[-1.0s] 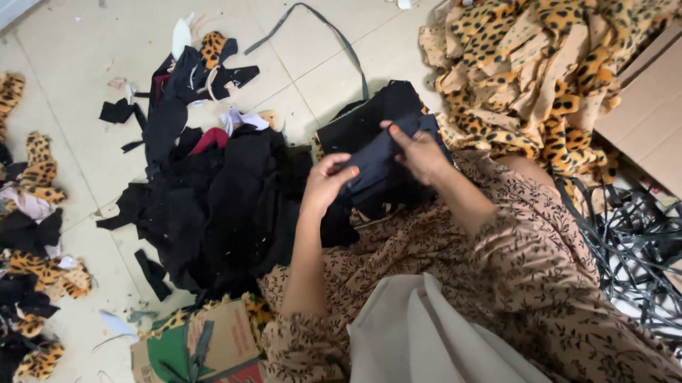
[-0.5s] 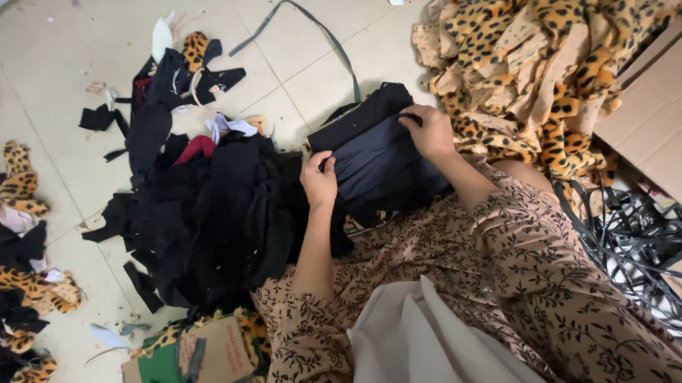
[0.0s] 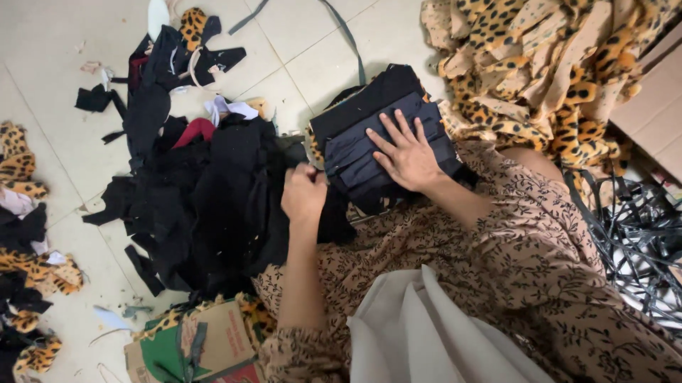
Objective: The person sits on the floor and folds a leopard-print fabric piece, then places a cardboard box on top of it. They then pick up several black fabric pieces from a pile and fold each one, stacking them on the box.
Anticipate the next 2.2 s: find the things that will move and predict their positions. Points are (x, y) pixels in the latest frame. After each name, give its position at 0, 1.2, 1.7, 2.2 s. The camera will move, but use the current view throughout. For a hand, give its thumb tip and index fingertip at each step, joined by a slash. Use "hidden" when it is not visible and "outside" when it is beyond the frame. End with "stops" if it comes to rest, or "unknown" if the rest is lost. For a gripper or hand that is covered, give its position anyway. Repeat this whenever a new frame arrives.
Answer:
small black fabric piece: hidden (349, 205) (397, 170) (394, 167)
left hand: (323, 175)/(315, 175) (361, 218)/(352, 201) (368, 200)/(362, 193) (381, 184)/(370, 185)
right hand: (375, 153)/(368, 131) (347, 201)/(349, 204) (425, 147)/(427, 149) (416, 154)/(414, 158)

